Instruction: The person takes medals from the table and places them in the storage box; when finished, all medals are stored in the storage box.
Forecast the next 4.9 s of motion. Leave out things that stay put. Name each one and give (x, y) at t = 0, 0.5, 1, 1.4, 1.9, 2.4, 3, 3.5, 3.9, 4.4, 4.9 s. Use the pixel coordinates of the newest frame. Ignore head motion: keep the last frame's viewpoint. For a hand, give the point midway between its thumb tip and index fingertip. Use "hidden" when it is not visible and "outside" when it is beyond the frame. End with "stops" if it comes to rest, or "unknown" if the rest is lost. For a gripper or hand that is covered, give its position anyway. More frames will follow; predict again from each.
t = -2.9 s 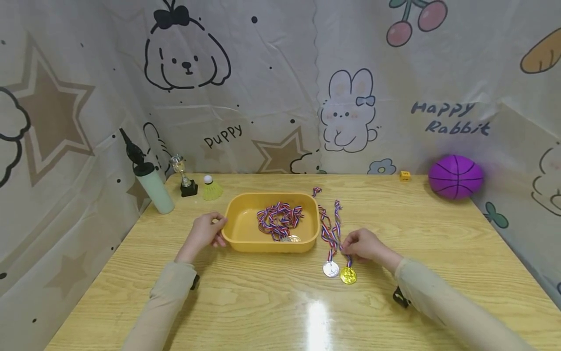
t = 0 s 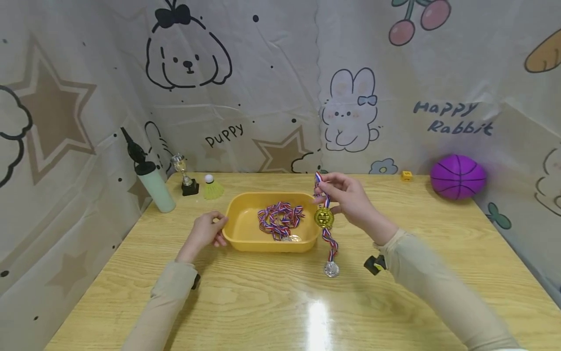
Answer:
gold medal with striped ribbon: (324, 217) (287, 222) (294, 229) (292, 237) (287, 238) stops
right hand: (316, 184) (283, 190) (286, 202) (280, 214) (281, 217) (285, 213) (330, 215) (333, 234) (329, 239) stops

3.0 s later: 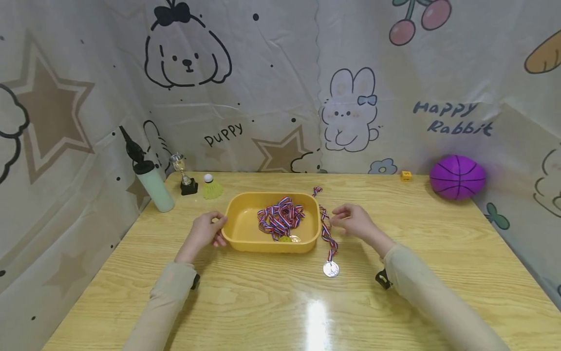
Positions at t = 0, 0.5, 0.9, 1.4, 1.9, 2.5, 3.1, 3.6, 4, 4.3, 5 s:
silver medal with striped ribbon: (330, 268) (330, 268) (330, 268) (331, 269) (332, 269) (329, 261) (334, 257) (341, 243) (341, 231) (334, 227) (299, 200)
right hand: (329, 215) (333, 234) (328, 239) (328, 241) (327, 240) (333, 233) (338, 227) (344, 213) (342, 198) (336, 190) (304, 162)

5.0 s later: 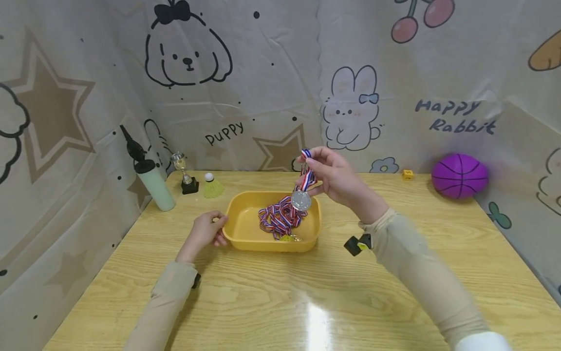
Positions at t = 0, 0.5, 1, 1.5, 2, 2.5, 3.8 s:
silver medal with striped ribbon: (301, 200) (293, 209) (291, 227) (295, 232) (294, 233) hidden hidden
right hand: (305, 162) (296, 175) (291, 196) (287, 206) (283, 210) (285, 211) (293, 208)

